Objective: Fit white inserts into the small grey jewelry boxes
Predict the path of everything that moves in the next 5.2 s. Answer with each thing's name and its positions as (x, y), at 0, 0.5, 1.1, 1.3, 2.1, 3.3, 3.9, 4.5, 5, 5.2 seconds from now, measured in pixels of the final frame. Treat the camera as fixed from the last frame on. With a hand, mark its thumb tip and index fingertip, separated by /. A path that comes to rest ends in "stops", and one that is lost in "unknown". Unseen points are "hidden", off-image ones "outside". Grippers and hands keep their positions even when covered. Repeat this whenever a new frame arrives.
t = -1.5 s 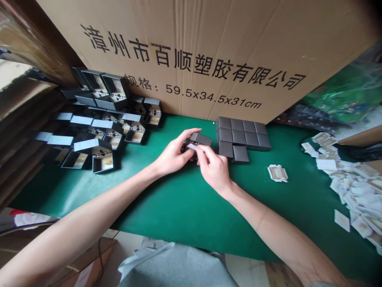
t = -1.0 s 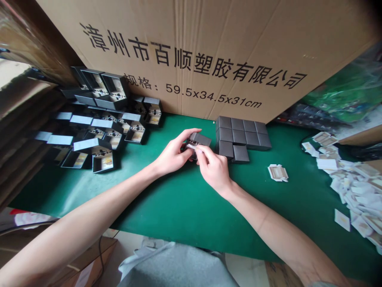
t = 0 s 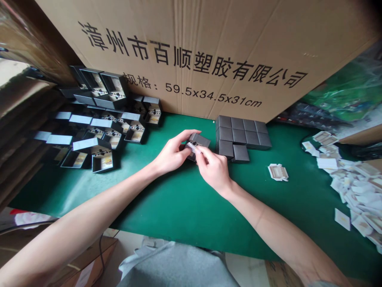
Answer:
white box insert: (193, 148) (193, 148) (193, 144) (192, 143) (191, 140) (191, 140) (191, 140) (191, 142) (192, 144) (192, 146)
right hand: (198, 152)/(193, 148) (197, 153)/(193, 147) (200, 157)/(192, 153) (201, 155)/(192, 152) (200, 154)/(193, 145) (200, 154)/(193, 141) (199, 155)/(192, 139) stops

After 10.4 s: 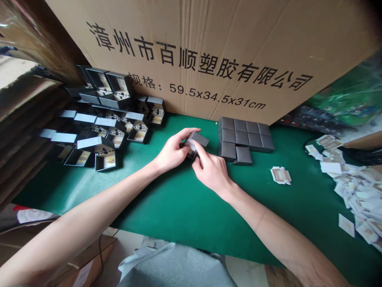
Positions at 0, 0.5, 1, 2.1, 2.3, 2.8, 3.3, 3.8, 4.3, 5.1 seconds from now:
small grey hinged jewelry box: (196, 145) (197, 146) (197, 146) (196, 142) (195, 143) (195, 142) (194, 143) (194, 145) (192, 148) (191, 152)
left hand: (189, 150)/(200, 132) (190, 151)/(201, 133) (191, 151)/(201, 132) (190, 149)/(198, 130) (189, 150)/(199, 131) (192, 148)/(199, 132) (193, 147)/(196, 135) (196, 148)/(196, 133) (194, 150)/(196, 137) (194, 158)/(196, 149)

